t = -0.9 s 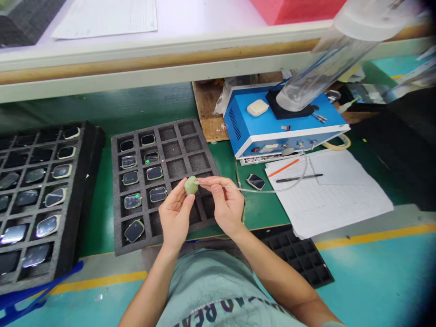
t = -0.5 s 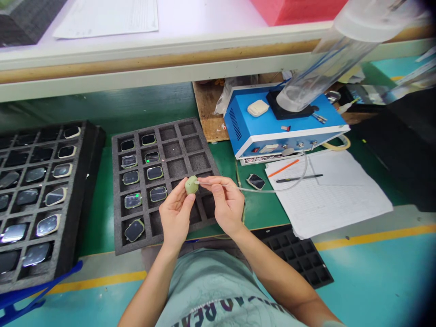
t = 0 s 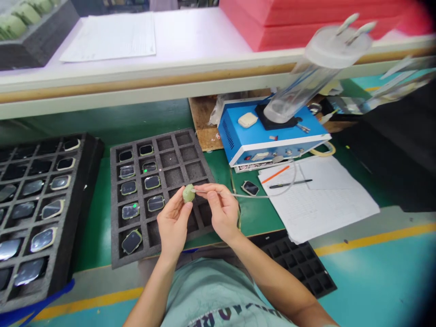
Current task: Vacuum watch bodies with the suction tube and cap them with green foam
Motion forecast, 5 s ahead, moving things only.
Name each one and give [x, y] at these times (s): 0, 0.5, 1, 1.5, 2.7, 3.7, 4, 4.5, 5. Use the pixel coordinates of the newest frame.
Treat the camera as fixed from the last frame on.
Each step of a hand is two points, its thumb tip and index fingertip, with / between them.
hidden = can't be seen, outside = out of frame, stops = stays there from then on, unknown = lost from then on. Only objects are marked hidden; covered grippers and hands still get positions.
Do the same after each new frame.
clear suction tube: [262, 197] [261, 194] [262, 194] [263, 193] [264, 193] [264, 194] [263, 196] [286, 209] [267, 203]
green watch body: [189, 193] [186, 191] [187, 191] [187, 191] [187, 192] [188, 192] [186, 192] [214, 215] [205, 213]
green watch body: [155, 203] [155, 203] [155, 203] [155, 203] [155, 203] [155, 203] [155, 203] [155, 203] [176, 197]
right hand: [209, 192]/[202, 191] [210, 189]/[201, 187] [211, 189]/[202, 188] [211, 189]/[202, 187] [211, 188]/[202, 188] [211, 189]/[202, 188] [213, 189]/[204, 187] [234, 192]/[225, 190] [206, 196]/[202, 193]

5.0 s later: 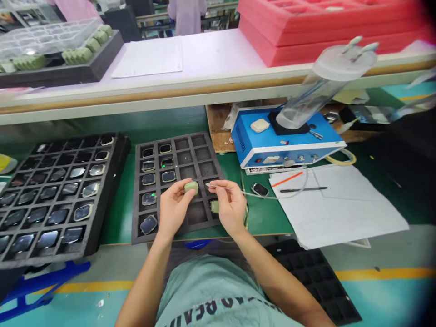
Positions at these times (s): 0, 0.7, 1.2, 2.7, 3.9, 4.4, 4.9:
green watch body: [191, 187] [199, 186] [201, 186] [201, 192] [197, 186] stops
left hand: [193, 190]/[190, 180] [202, 189]/[194, 181] [205, 191]/[197, 184] [205, 198]/[199, 190] [204, 190]/[196, 182] stops

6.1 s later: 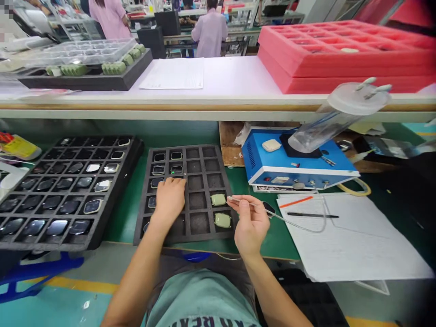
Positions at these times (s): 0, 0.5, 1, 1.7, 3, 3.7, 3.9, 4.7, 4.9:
clear suction tube: [300, 227] [284, 221] [283, 219] [284, 220] [280, 216] stops
green watch body: [196, 188] [215, 195] [209, 193] stops
left hand: [185, 188]/[191, 184] [214, 198]/[209, 189] [213, 200]/[206, 192] stops
right hand: [242, 201]/[238, 199] [231, 202]/[226, 198] [229, 202]/[225, 197] stops

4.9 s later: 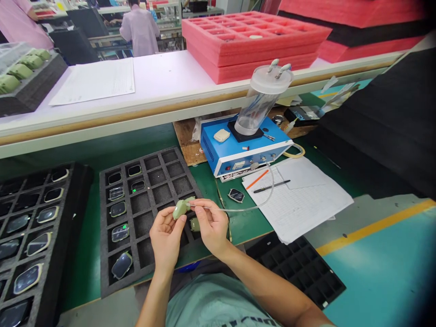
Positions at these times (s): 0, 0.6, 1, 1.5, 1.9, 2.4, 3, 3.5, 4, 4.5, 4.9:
clear suction tube: [245, 210] [245, 209] [244, 211] [255, 215] [252, 207] [249, 213] [246, 213] [246, 211] [246, 211] [246, 210] [245, 208]
green watch body: [180, 209] [180, 209] [178, 209] [184, 190] [182, 185] stops
green watch body: [138, 186] [138, 186] [138, 186] [138, 186] [141, 181] [175, 206] [180, 206] stops
left hand: [186, 216]/[176, 210] [187, 215]/[176, 209] [185, 214]/[176, 209] [174, 190]/[177, 184] [140, 189]/[144, 180] [178, 210]/[170, 202] [182, 213]/[175, 207] stops

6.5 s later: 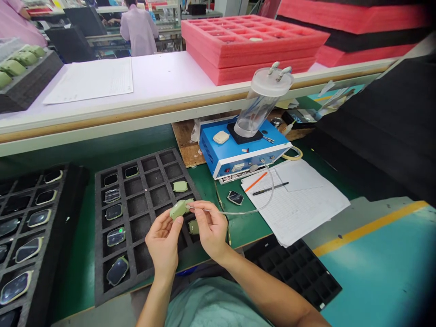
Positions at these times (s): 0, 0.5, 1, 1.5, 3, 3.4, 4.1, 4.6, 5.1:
clear suction tube: [245, 213] [246, 212] [250, 217] [254, 219] [249, 216] [249, 216] [246, 213] stops
green watch body: [179, 209] [178, 209] [175, 173] stops
green watch body: [131, 171] [131, 171] [131, 171] [134, 170] [179, 212] stops
left hand: [182, 217]/[173, 210] [182, 217]/[172, 211] [170, 172]/[171, 168] [138, 173]/[139, 169] [183, 218]/[175, 212] stops

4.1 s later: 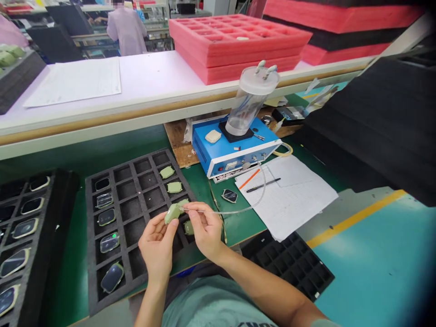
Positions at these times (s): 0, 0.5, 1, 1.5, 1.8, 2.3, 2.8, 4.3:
clear suction tube: [238, 212] [238, 211] [238, 211] [238, 211] [238, 211] [239, 211] [247, 215] [245, 214]
green watch body: [172, 213] [172, 214] [172, 213] [173, 213] [172, 214] [174, 213] [162, 160] [161, 163]
green watch body: [112, 277] [112, 277] [112, 277] [112, 277] [112, 277] [112, 277] hidden [176, 216]
left hand: [177, 220]/[168, 213] [177, 219]/[168, 213] [177, 220]/[168, 213] [178, 220]/[168, 214] [177, 220]/[168, 214] [178, 221]/[169, 215] [158, 160]/[160, 156] [177, 224]/[169, 213]

